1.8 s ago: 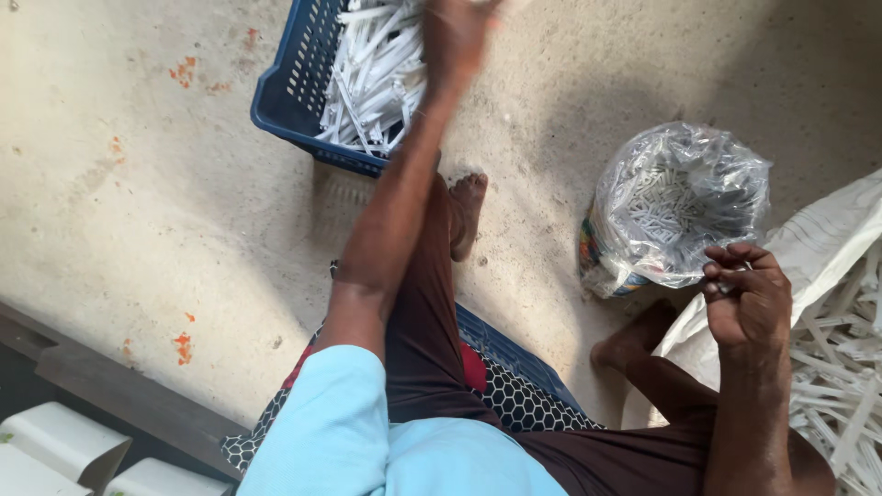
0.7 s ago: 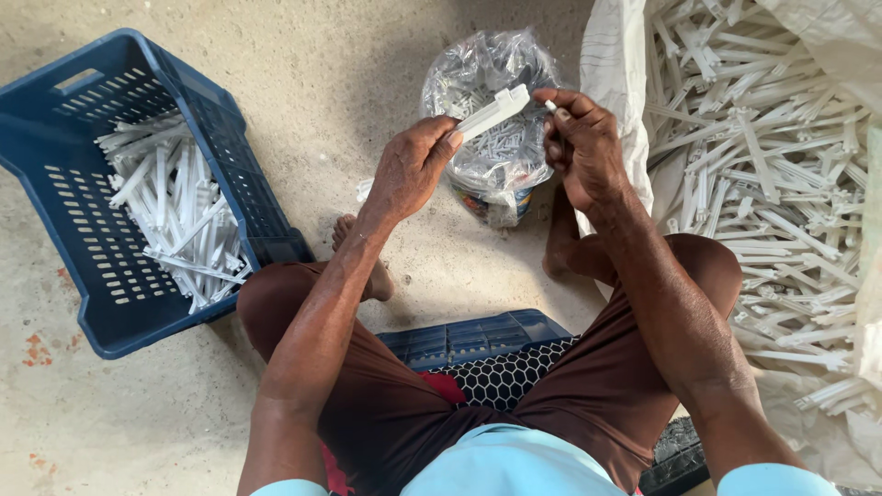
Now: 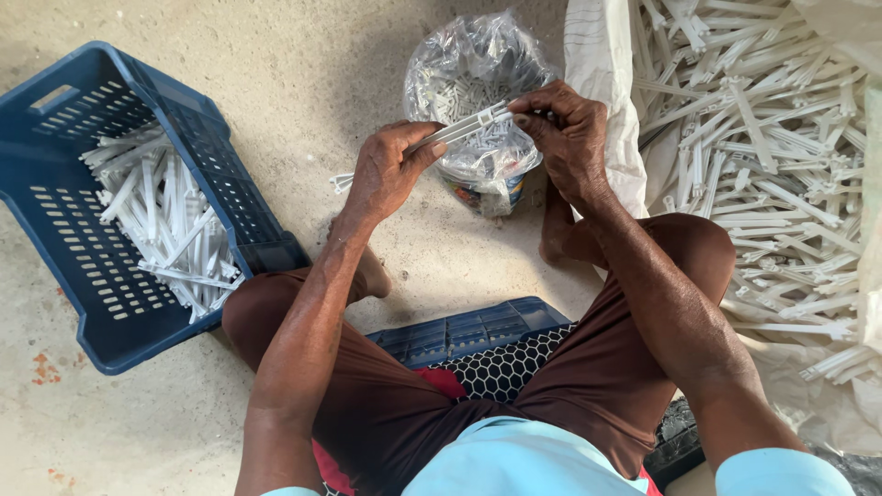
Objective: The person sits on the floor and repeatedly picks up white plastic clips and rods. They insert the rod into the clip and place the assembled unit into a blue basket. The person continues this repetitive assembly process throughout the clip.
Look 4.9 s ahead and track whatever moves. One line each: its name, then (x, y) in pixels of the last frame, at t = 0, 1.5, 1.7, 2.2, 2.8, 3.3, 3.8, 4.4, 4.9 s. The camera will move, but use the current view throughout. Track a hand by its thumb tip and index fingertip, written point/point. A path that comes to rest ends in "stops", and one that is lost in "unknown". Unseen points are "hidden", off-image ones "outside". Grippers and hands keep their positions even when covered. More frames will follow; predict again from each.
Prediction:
right hand: (514, 119)/(513, 107) (513, 99)/(528, 126) (517, 94)/(522, 127) (520, 101)/(525, 131) (513, 95)/(526, 114) (529, 96)/(526, 112) (514, 99)/(519, 130) (524, 88)/(524, 125) (522, 94)/(527, 129)

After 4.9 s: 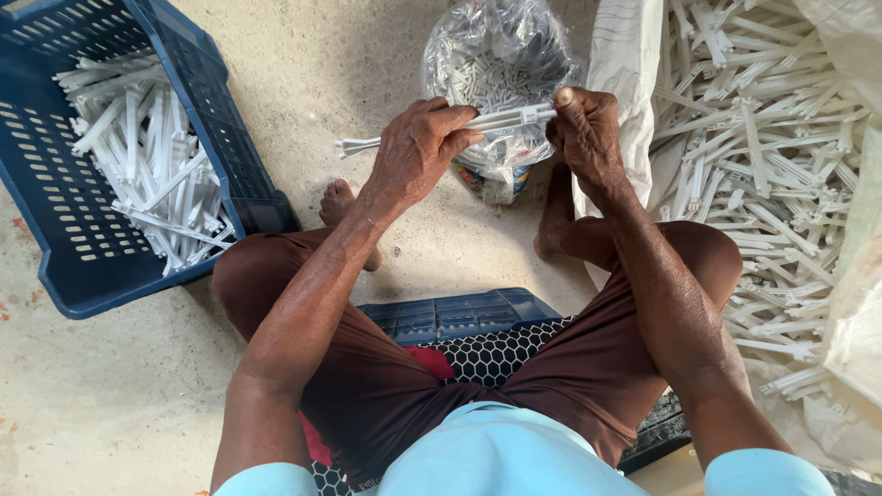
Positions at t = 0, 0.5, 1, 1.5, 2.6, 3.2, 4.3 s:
white plastic clip: (446, 130) (446, 127) (446, 127) (443, 128) (438, 129) (428, 126) (436, 129)
right hand: (564, 93)/(560, 130) (562, 92)/(560, 129) (558, 93)/(555, 129) (555, 91)/(555, 127) (554, 93)/(549, 126) (546, 102)/(552, 140) (562, 88)/(557, 127)

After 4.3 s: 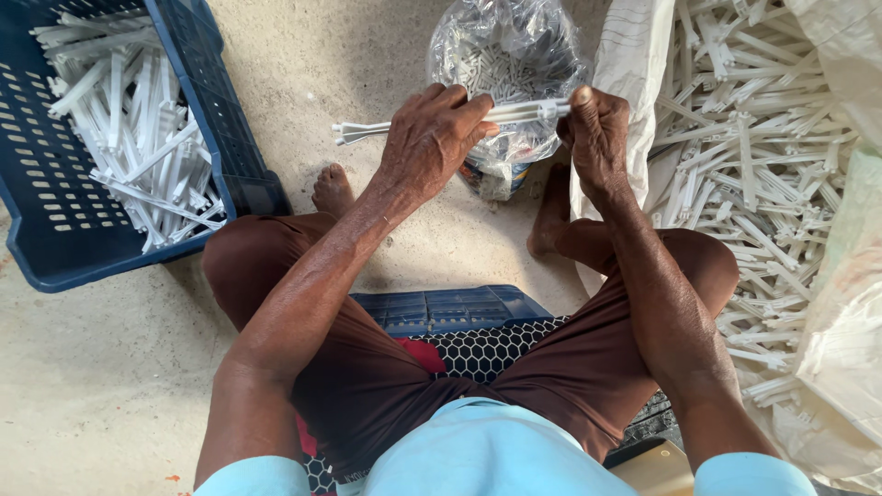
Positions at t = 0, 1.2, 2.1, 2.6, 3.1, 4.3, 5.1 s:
white plastic clip: hidden hidden hidden hidden hidden (642, 333) (673, 289)
right hand: (585, 90)/(573, 130) (588, 86)/(578, 134) (593, 127)/(594, 152) (730, 137)/(718, 136) (661, 261)/(679, 265) (624, 353)/(630, 355) (685, 293)/(690, 289)

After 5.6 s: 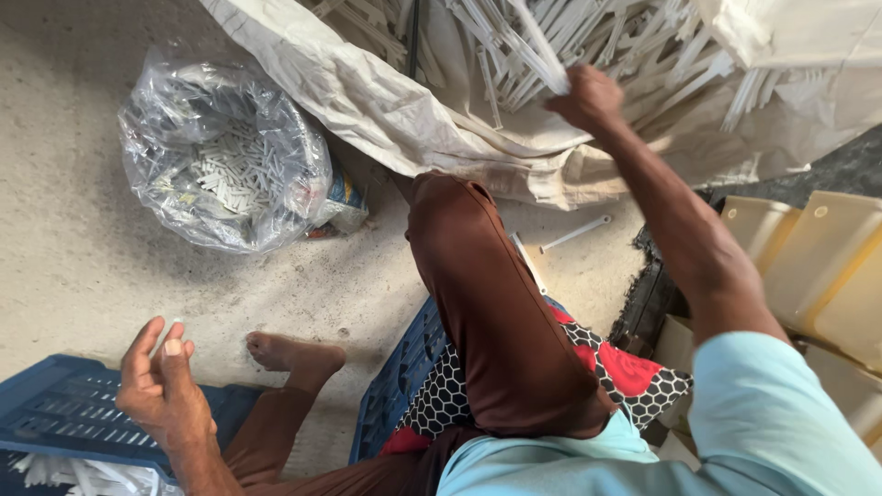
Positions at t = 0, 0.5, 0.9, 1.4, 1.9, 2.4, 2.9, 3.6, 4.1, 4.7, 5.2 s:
white plastic clip: hidden hidden (573, 170) (542, 126) (113, 344) (64, 383) (171, 318) (150, 333) (119, 340) (135, 350) (141, 350)
white plastic clip: (546, 58) (504, 73) (599, 159) (552, 69) (117, 304) (184, 302) (130, 365) (137, 368) (109, 375) (121, 362) (130, 360)
small white plastic rod: hidden hidden hidden hidden hidden hidden (223, 213) (142, 214) (134, 221) (116, 254) (131, 259)
left hand: (172, 337)/(158, 324) (155, 346)/(139, 332) (152, 336)/(136, 325) (170, 350)/(131, 321) (118, 366)/(151, 303) (65, 404)/(68, 359) (151, 360)/(145, 308) (131, 345)/(141, 311) (112, 349)/(103, 329) (129, 342)/(137, 319) (137, 338)/(142, 318)
right hand: (549, 102)/(565, 82) (525, 109)/(527, 99) (594, 205)/(609, 197) (528, 181)/(530, 170) (196, 355)/(215, 341) (215, 347)/(232, 322) (186, 206)/(181, 221) (129, 196)/(139, 193) (118, 216)/(93, 197) (117, 245)/(105, 243) (131, 250)/(123, 247)

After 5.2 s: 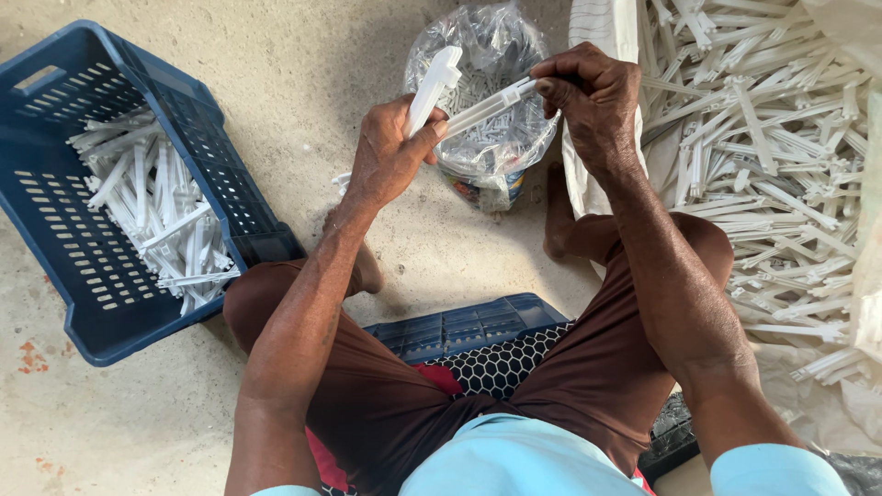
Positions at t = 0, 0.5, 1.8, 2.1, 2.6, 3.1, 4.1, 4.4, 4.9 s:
right hand: (538, 82)/(534, 76) (539, 81)/(538, 77) (543, 69)/(542, 87) (538, 79)/(543, 85) (524, 95)/(526, 89) (531, 76)/(536, 108) (537, 81)/(540, 98) (540, 74)/(537, 103) (536, 78)/(537, 108)

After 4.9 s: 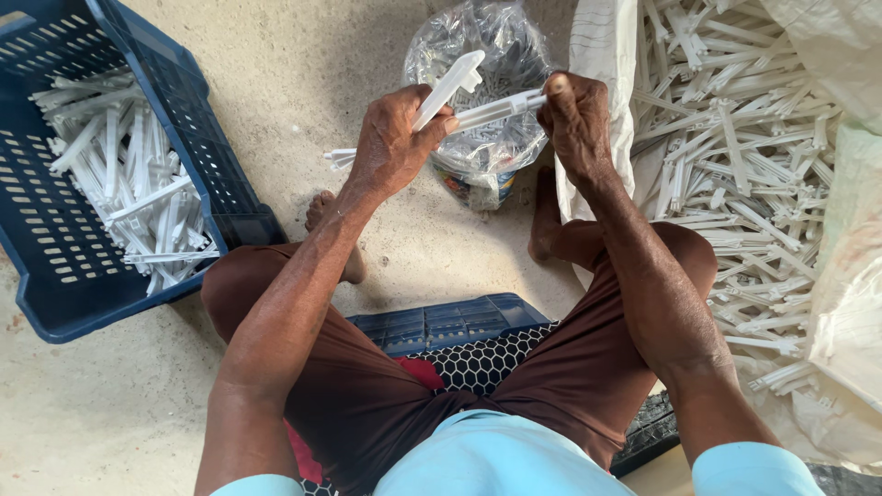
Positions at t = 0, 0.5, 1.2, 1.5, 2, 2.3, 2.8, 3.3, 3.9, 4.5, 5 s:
right hand: (553, 84)/(548, 114) (560, 80)/(553, 110) (552, 86)/(557, 104) (561, 79)/(556, 107) (547, 79)/(551, 106) (551, 91)/(557, 87) (542, 92)/(550, 104) (542, 85)/(553, 117) (538, 80)/(540, 124) (542, 73)/(550, 121) (536, 79)/(545, 109)

